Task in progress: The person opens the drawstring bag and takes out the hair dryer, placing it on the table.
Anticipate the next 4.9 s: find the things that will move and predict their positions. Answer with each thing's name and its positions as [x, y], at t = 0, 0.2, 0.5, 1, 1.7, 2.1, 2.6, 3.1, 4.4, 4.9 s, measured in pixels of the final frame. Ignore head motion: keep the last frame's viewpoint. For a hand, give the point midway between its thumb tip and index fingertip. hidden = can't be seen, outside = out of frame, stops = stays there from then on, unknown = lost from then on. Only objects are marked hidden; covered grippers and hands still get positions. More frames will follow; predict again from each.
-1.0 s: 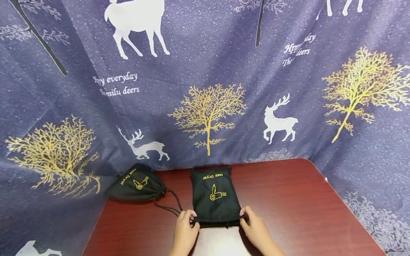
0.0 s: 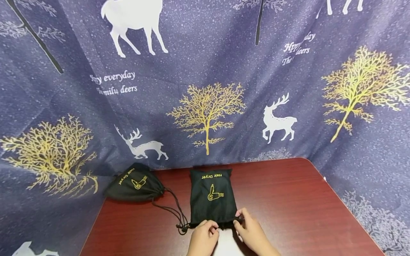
black drawstring bag: [213, 197] [213, 197] [213, 197] [213, 197] [214, 199] [216, 200] [217, 200] [217, 202] stops
left hand: [218, 232] [220, 230] [218, 226] [217, 222] [214, 222] [213, 222] [212, 223] [212, 222] [214, 222] [211, 219]
right hand: [234, 221] [235, 219] [236, 208] [232, 209] [228, 218] [227, 221] [228, 221] [241, 204] [251, 197] [253, 197]

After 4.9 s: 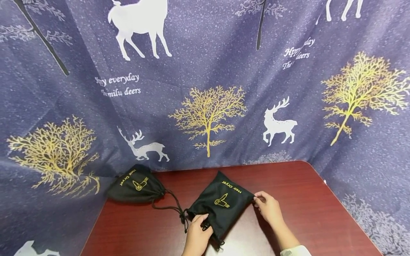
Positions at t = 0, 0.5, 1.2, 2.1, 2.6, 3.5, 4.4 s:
black drawstring bag: [220, 205] [223, 204] [228, 203] [231, 206] stops
right hand: [254, 199] [258, 197] [263, 195] [265, 195] [261, 189] [253, 193] [256, 190]

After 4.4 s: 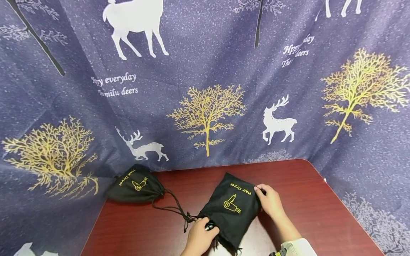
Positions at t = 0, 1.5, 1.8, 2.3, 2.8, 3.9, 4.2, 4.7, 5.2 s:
black drawstring bag: [231, 208] [237, 203] [238, 202] [240, 200] [242, 199] [247, 196] [246, 197] [242, 197] [240, 195]
dark green hair dryer: [210, 225] [215, 223] [216, 222] [217, 222] [219, 223] [223, 223] [224, 222] [221, 221] [220, 220]
right hand: [255, 189] [262, 186] [264, 185] [267, 184] [269, 183] [275, 181] [274, 180] [275, 188] [272, 192]

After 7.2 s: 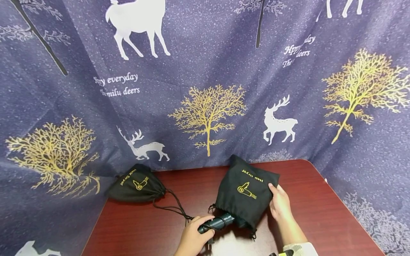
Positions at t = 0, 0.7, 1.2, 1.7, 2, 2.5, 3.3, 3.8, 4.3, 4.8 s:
black drawstring bag: [246, 192] [251, 193] [254, 190] [257, 189] [259, 189] [260, 188] [266, 189] [268, 191] stops
dark green hair dryer: [224, 220] [231, 224] [234, 223] [237, 222] [237, 222] [238, 223] [234, 219] [230, 215] [221, 207] [215, 201]
left hand: [214, 225] [215, 228] [214, 230] [214, 231] [214, 231] [214, 233] [211, 231] [208, 229] [203, 222] [200, 217]
right hand: [269, 181] [274, 178] [279, 177] [284, 177] [285, 177] [288, 177] [294, 180] [297, 182] stops

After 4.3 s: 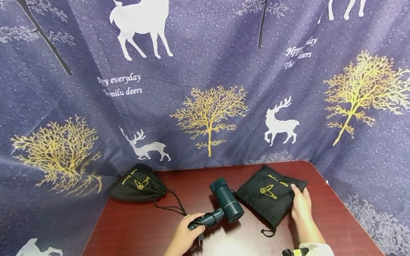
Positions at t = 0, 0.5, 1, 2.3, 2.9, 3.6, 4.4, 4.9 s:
black drawstring bag: [270, 193] [269, 195] [270, 193] [269, 196] [269, 195] [272, 190] [274, 186] [278, 186]
dark green hair dryer: [222, 207] [216, 201] [211, 197] [210, 194] [210, 192] [210, 191] stops
left hand: [204, 222] [201, 217] [199, 214] [202, 208] [204, 208] [207, 208] [208, 208] [209, 205]
right hand: [299, 184] [298, 185] [261, 191] [256, 204] [259, 208] [270, 206] [274, 203] [274, 198]

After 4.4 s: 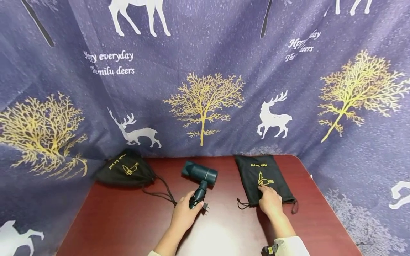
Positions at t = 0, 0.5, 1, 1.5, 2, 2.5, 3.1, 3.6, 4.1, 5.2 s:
black drawstring bag: [263, 179] [266, 179] [267, 178] [267, 178] [268, 178] [272, 177] stops
dark green hair dryer: [201, 180] [199, 178] [197, 175] [195, 172] [193, 170] [191, 168] stops
left hand: [198, 197] [198, 194] [197, 191] [194, 187] [192, 183] [191, 181] [191, 179] [192, 178] [191, 179] [177, 178]
right hand: [262, 195] [262, 191] [262, 190] [262, 189] [262, 189] [265, 188] stops

